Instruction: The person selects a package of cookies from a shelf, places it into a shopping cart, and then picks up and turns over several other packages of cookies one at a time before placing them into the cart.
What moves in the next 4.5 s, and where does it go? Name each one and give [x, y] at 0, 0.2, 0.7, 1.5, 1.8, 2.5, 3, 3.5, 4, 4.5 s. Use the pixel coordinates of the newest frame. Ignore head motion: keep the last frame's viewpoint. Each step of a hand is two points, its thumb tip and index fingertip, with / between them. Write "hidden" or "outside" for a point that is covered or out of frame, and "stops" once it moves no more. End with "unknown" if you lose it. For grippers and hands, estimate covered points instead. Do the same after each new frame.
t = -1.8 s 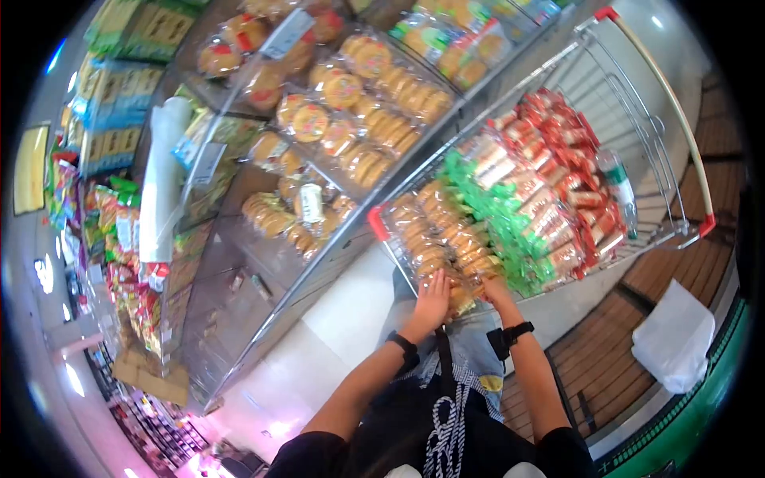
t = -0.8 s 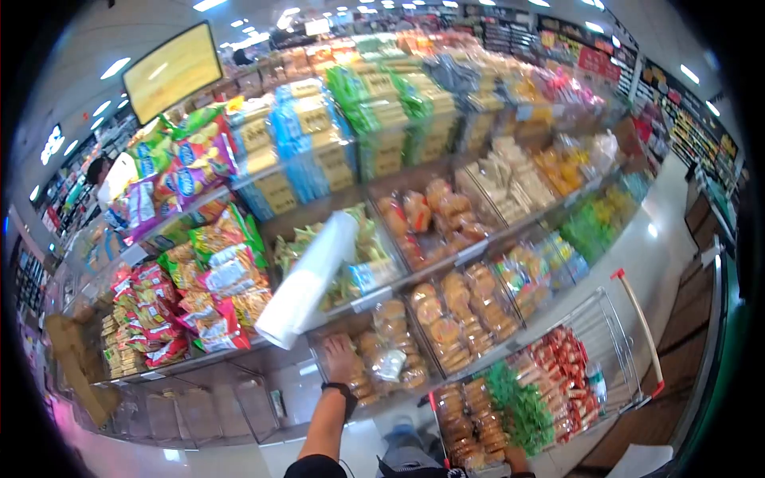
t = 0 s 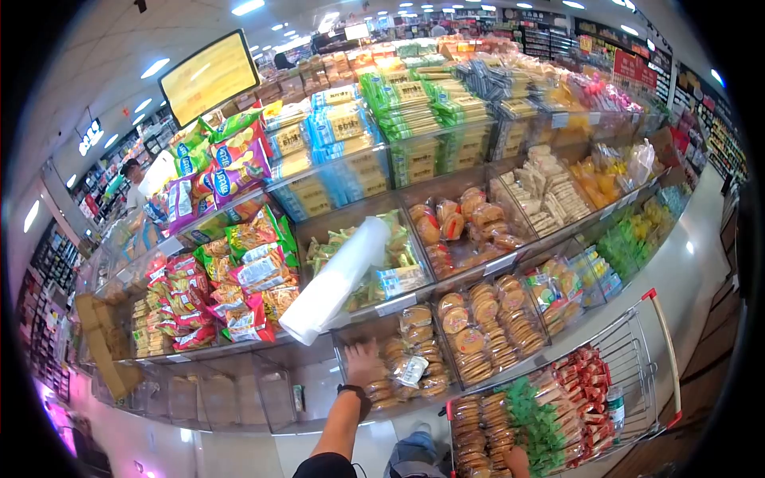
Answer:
bunch of yellow-edged cookie packs: [365, 358] [383, 363] [485, 419] [516, 411] [514, 412] [500, 421] [492, 430] [511, 424] [551, 423] [547, 443]
left hand: [379, 360]/[372, 338] [389, 378]/[369, 339] [486, 443]/[473, 386] [515, 444]/[492, 384] [508, 443]/[482, 386] [460, 419]/[465, 393] [477, 463]/[469, 396] [498, 434]/[482, 393] [499, 439]/[516, 410] [498, 443]/[519, 416]
right hand: [502, 451]/[511, 455] [503, 440]/[514, 440] [511, 439]/[520, 392] [512, 456]/[534, 399] [504, 455]/[523, 401] [520, 438]/[504, 414] [498, 456]/[510, 416] [533, 443]/[524, 415] [583, 436]/[556, 415] [571, 473]/[558, 437]

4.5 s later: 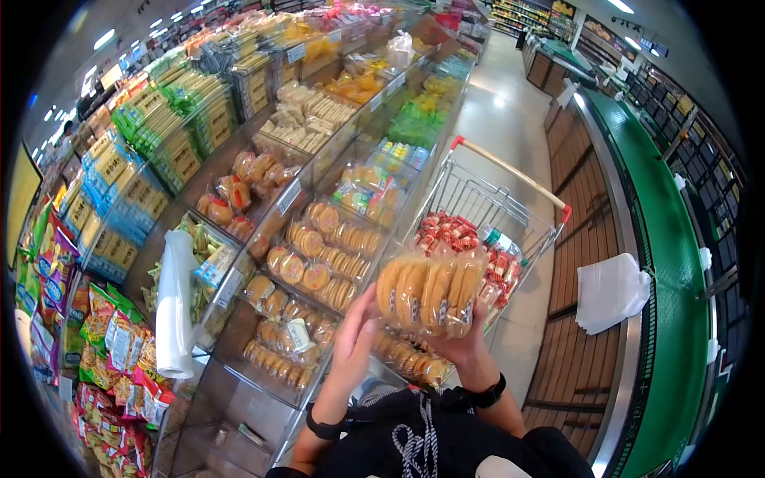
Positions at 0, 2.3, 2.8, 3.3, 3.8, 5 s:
bunch of yellow-edged cookie packs: [430, 294] hidden [454, 292] [447, 301] [432, 320] [436, 318]

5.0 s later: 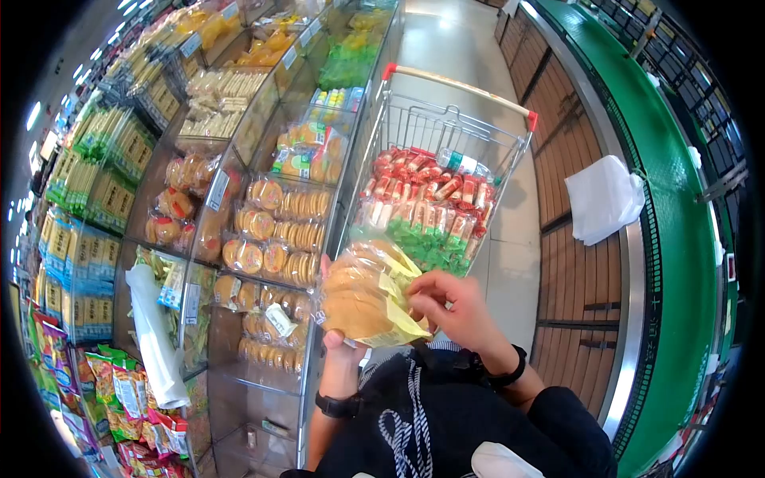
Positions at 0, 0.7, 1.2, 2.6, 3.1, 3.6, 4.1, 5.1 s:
bunch of yellow-edged cookie packs: [368, 295] [381, 302] [366, 291] [360, 309] [368, 317] [355, 282] [406, 290] [347, 295]
left hand: [336, 332]/[337, 268] [356, 348]/[338, 262] [328, 321]/[338, 270] [314, 355]/[329, 279] [311, 354]/[324, 292] [328, 295]/[341, 270] [411, 292]/[371, 280] [363, 304]/[323, 298]
right hand: [411, 304]/[412, 296] [421, 310]/[426, 303] [419, 295]/[425, 287] [412, 285]/[414, 276] [420, 272]/[415, 281] [439, 252]/[429, 252] [425, 289]/[410, 262] [357, 289]/[337, 272]

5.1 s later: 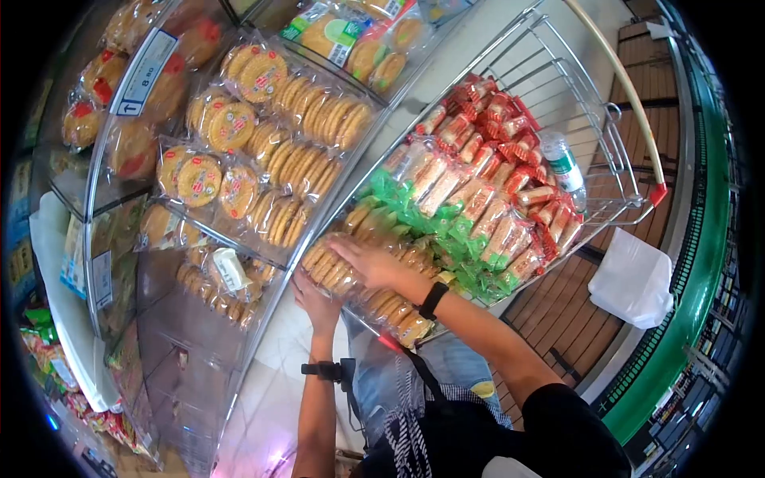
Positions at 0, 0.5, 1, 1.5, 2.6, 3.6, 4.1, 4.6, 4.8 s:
bunch of white-labeled cookie packs: [228, 271] [228, 271] [228, 271] [218, 286] [217, 292] [214, 331] [398, 434] outside outside
left hand: [352, 290]/[299, 265] [322, 333]/[308, 317] [231, 293]/[207, 254] [229, 303]/[193, 274] [200, 298]/[205, 288] [225, 356]/[195, 338] outside/[261, 470] outside outside
right hand: [352, 272]/[332, 240] [367, 277]/[346, 243] [365, 288]/[378, 259] [344, 270]/[335, 275] [335, 285]/[353, 286] [319, 389]/[326, 351] outside/[428, 419] outside outside

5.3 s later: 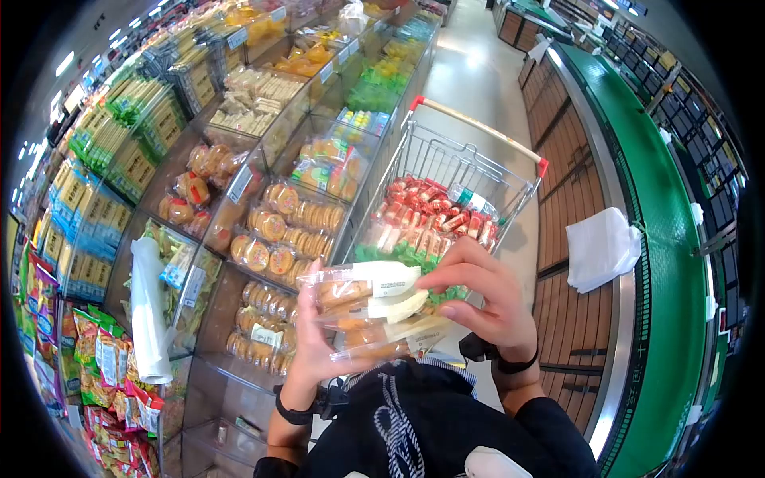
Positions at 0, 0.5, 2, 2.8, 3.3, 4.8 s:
bunch of white-labeled cookie packs: [377, 311] [372, 283] [385, 324] stops
stack of clear-wrapped round cookie packs: [265, 335] [265, 335] [265, 335] [282, 325] [335, 324] [375, 311]
left hand: [381, 359]/[310, 263] [384, 313]/[335, 242] [377, 327]/[365, 311] [267, 329]/[273, 326] [283, 319]/[283, 317] [303, 322]/[278, 296]
right hand: [438, 305]/[429, 283] [420, 247]/[418, 242] [388, 333]/[388, 328] [315, 326]/[319, 315] [341, 328]/[344, 309] [380, 313]/[387, 303]

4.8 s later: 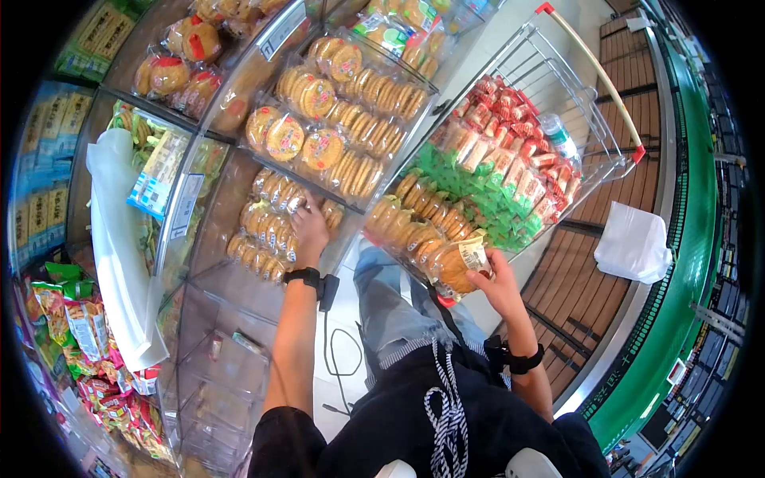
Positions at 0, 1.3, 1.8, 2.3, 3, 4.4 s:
stack of clear-wrapped round cookie packs: [460, 264] [651, 334] [659, 321] [636, 293] [640, 339] [627, 355]
left hand: [334, 232]/[305, 194] [639, 399]/[649, 317] [648, 400]/[670, 293] [635, 318]/[618, 285] [649, 401]/[643, 270] [591, 419]/[655, 305]
right hand: [469, 272]/[477, 257] [664, 359]/[670, 302] [672, 340]/[668, 306] [666, 311]/[654, 280] [633, 398]/[656, 306] [631, 436]/[686, 367]

